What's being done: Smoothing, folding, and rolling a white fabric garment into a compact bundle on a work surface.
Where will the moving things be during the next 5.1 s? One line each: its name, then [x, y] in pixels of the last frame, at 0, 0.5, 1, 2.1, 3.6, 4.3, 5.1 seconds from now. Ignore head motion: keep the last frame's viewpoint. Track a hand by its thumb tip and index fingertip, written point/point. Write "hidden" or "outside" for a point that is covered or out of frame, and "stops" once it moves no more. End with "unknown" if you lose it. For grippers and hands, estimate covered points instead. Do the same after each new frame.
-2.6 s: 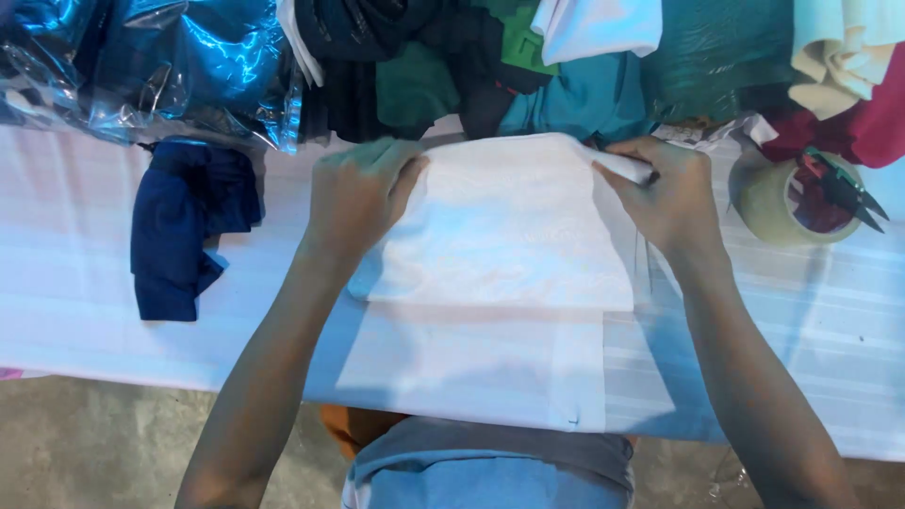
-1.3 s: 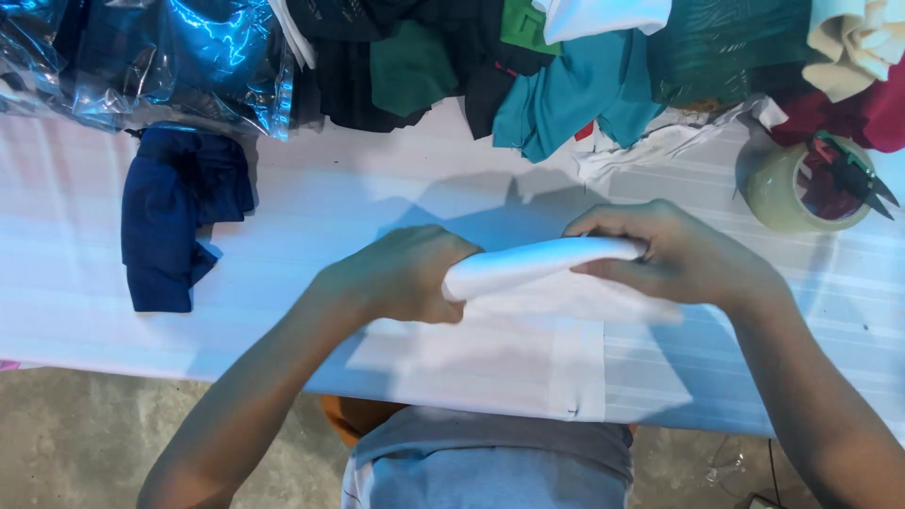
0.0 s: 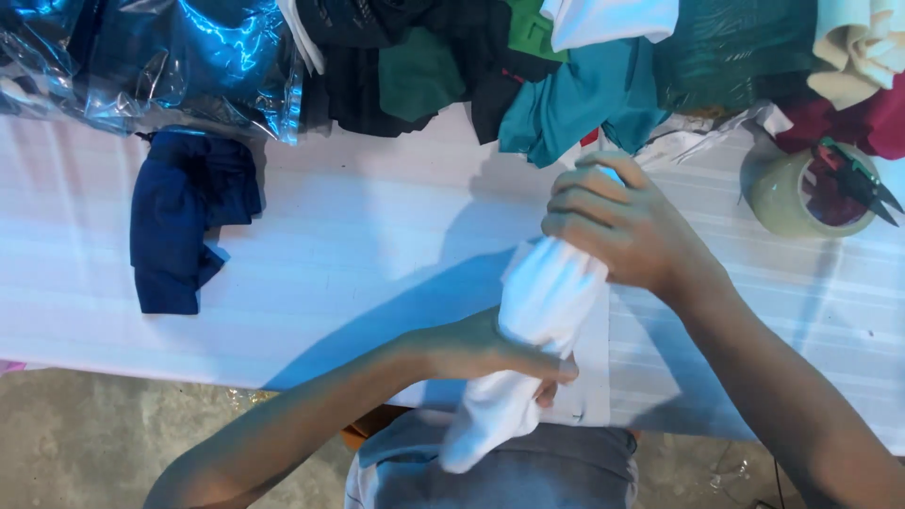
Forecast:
white fabric garment: [534, 318] [540, 267] [498, 234] [485, 223] [496, 251] [511, 250] [523, 242]
narrow white fabric strip: [686, 140] [686, 140] [686, 140] [686, 140] [502, 220] [510, 241] [523, 236]
left hand: [578, 371]/[578, 366] [566, 339]/[576, 302] [562, 278]/[545, 201] [524, 214]/[524, 225] [475, 258]/[454, 257] [468, 255]/[496, 197] [473, 237]/[500, 217]
right hand: [539, 241]/[547, 230] [568, 174]/[551, 136] [533, 315]/[518, 280] [625, 187]/[625, 178] [519, 226]/[551, 207] [549, 232]/[554, 233] [599, 206]/[586, 203]

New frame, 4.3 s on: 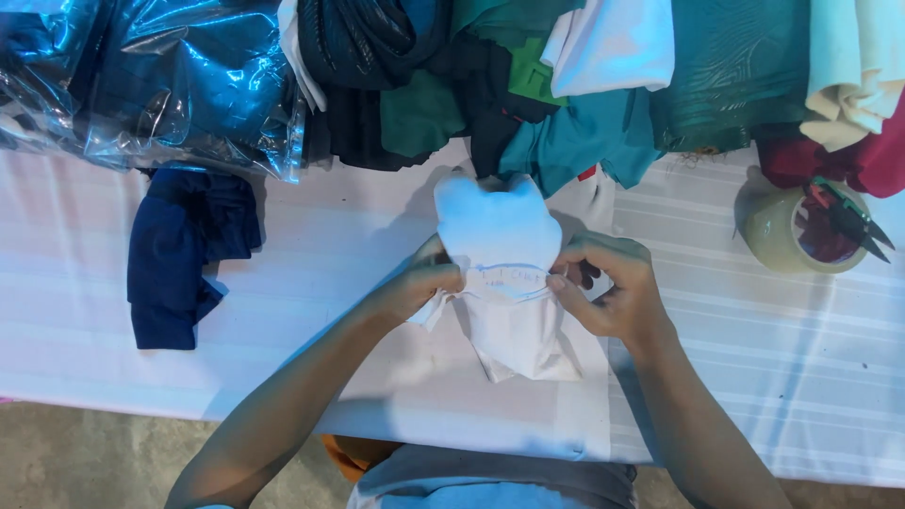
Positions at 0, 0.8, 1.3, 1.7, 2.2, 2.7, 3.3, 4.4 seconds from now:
white fabric garment: [506, 280] [519, 273] [516, 274] [516, 269] [526, 275] [533, 271] [525, 265] [465, 287]
narrow white fabric strip: [506, 281] [519, 274] [517, 280] [524, 276] [530, 297] [542, 299] [530, 287] [494, 248]
left hand: [463, 285]/[492, 227] [469, 267]/[495, 248] [475, 262]/[508, 243] [472, 261]/[506, 242] [498, 280]/[523, 250] [517, 280]/[520, 249] [495, 261]/[509, 254] [476, 290]/[465, 251]
right hand: [545, 272]/[550, 271] [593, 242]/[581, 240] [563, 277]/[567, 264] [592, 251]/[601, 242] [535, 263]/[549, 264] [528, 249]/[546, 223] [555, 243]/[546, 211] [520, 237]/[523, 242]

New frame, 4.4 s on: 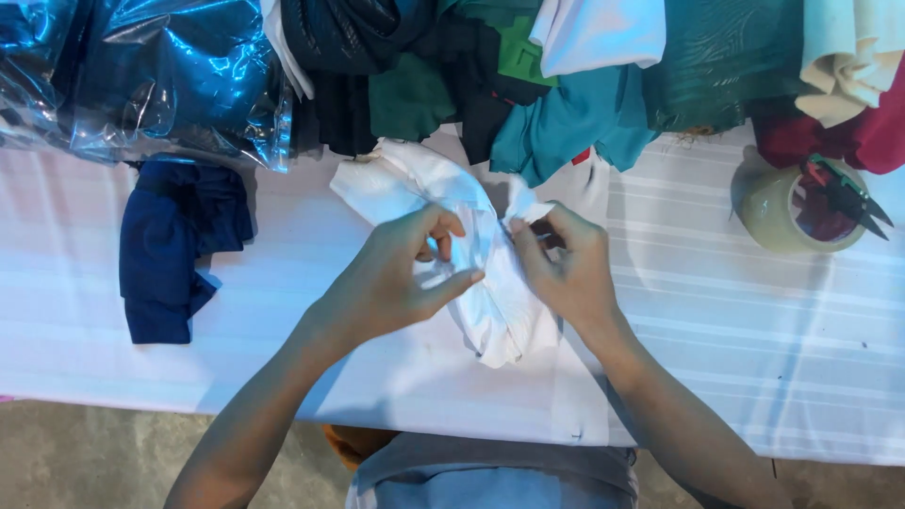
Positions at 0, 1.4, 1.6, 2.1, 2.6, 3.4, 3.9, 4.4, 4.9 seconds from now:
narrow white fabric strip: [488, 233] [441, 232] [439, 249] [447, 252] [441, 231] [466, 247] [457, 257] [453, 232] [473, 258]
left hand: [472, 277]/[460, 238] [415, 271]/[409, 285] [444, 279]/[430, 292] [454, 283]/[449, 256] [430, 226]/[413, 245] [475, 238]/[491, 233] [467, 245]/[492, 230] [457, 227]/[477, 191] [470, 251]/[480, 246]
right hand: [516, 224]/[519, 230] [471, 187]/[475, 186] [450, 242]/[446, 233] [466, 237]/[457, 235] [459, 241]/[468, 249] [490, 227]/[474, 197] [480, 230]/[482, 233] [466, 255]/[461, 258] [471, 248]/[482, 231]

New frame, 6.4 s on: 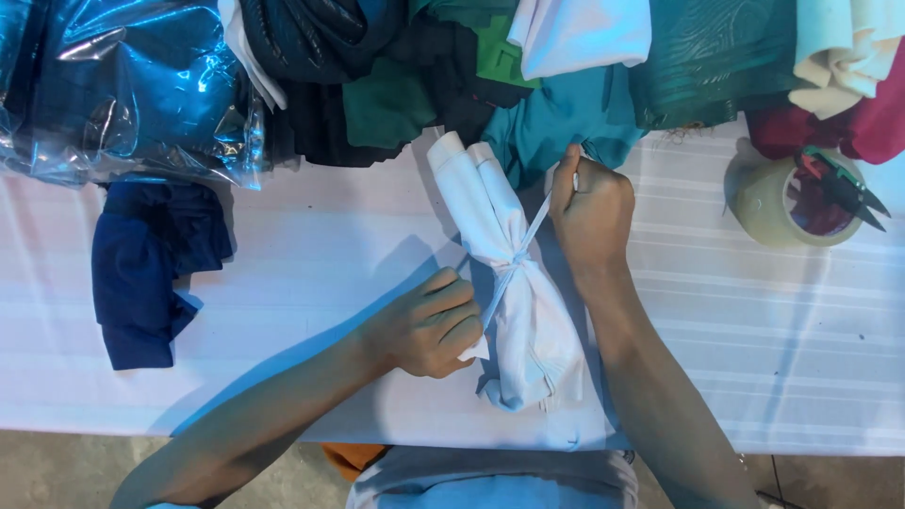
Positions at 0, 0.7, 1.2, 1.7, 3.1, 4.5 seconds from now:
white fabric garment: [512, 269] [512, 269] [517, 286] [473, 310] [422, 279] [454, 243]
narrow white fabric strip: [516, 259] [513, 270] [512, 272] [484, 302] [425, 276] [461, 266]
left hand: [482, 351]/[469, 334] [480, 284]/[474, 285] [439, 279]/[459, 248] [435, 225]/[430, 243] [408, 229]/[428, 192] [444, 166]/[453, 138]
right hand: [578, 146]/[571, 203] [573, 155]/[578, 157] [504, 287]/[510, 221] [448, 388]/[438, 243] [493, 287]/[473, 258] [439, 237]/[426, 208]

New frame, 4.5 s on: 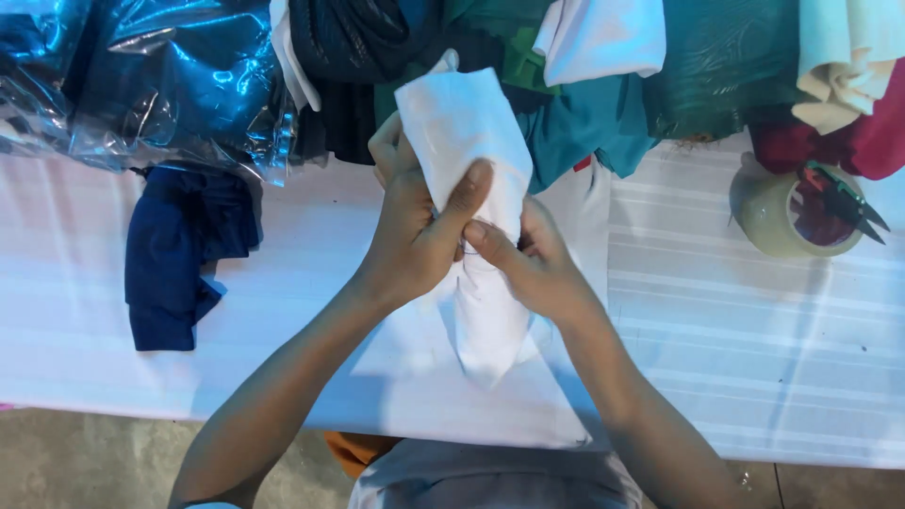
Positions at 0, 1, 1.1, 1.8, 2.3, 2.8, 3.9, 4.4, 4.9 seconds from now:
white fabric garment: [484, 226] [446, 229] [447, 234] [456, 241] [458, 242] [459, 250] [469, 264] [478, 272] [482, 267]
narrow white fabric strip: [485, 253] [446, 223] [449, 229] [458, 235] [459, 236] [461, 241] [470, 257] [478, 263] [483, 255]
left hand: [479, 154]/[483, 133] [409, 144]/[436, 165] [414, 158]/[440, 180] [441, 163]/[461, 178] [446, 161]/[463, 194] [457, 169]/[467, 191] [480, 197]/[458, 231] [488, 242]/[484, 243] [482, 233]/[485, 226]
right hand: [465, 227]/[452, 200] [475, 230]/[484, 226] [469, 237]/[477, 234] [474, 233]/[479, 240] [484, 237]/[479, 241] [482, 234]/[476, 246] [480, 247]/[484, 236] [488, 247]/[509, 235] [497, 236]/[512, 216]

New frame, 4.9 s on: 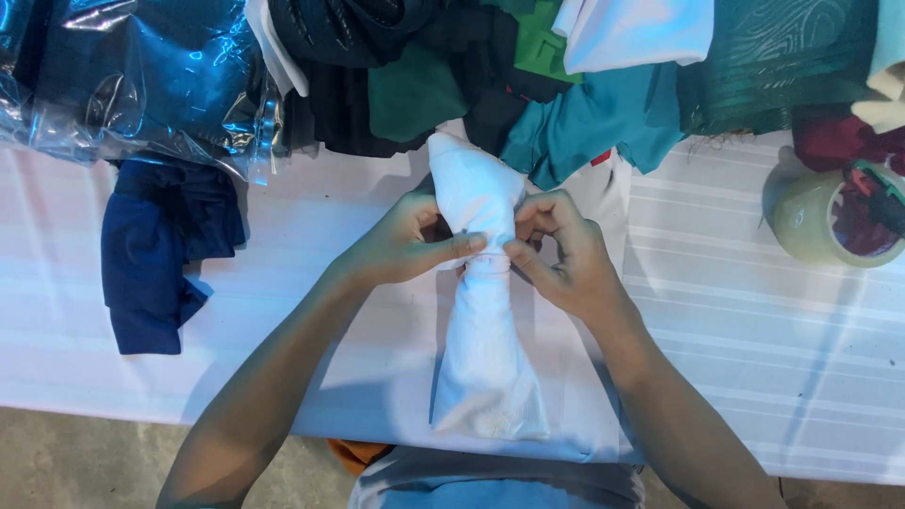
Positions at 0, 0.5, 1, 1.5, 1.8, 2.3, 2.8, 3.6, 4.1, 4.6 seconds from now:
white fabric garment: [485, 276] [493, 267] [537, 268] [528, 281] [526, 281] [527, 278] [535, 267] [524, 262] [525, 269] [519, 270]
narrow white fabric strip: [486, 263] [494, 269] [531, 264] [528, 271] [527, 274] [527, 268] [534, 258] [527, 254] [536, 269] [530, 265]
left hand: [486, 240]/[490, 231] [479, 228]/[491, 198] [522, 278]/[507, 274] [512, 268]/[513, 273] [504, 275]/[508, 286] [510, 275]/[509, 272] [518, 277]/[513, 278] [499, 251]/[511, 262] [500, 245]/[512, 261] [496, 262]/[499, 262]
right hand: [502, 244]/[519, 219] [523, 259]/[497, 240] [551, 240]/[566, 209] [546, 219]/[535, 188] [538, 220]/[525, 202] [530, 220]/[519, 230] [552, 193]/[535, 220] [535, 195]/[551, 214] [532, 196]/[549, 214] [530, 201]/[546, 215]

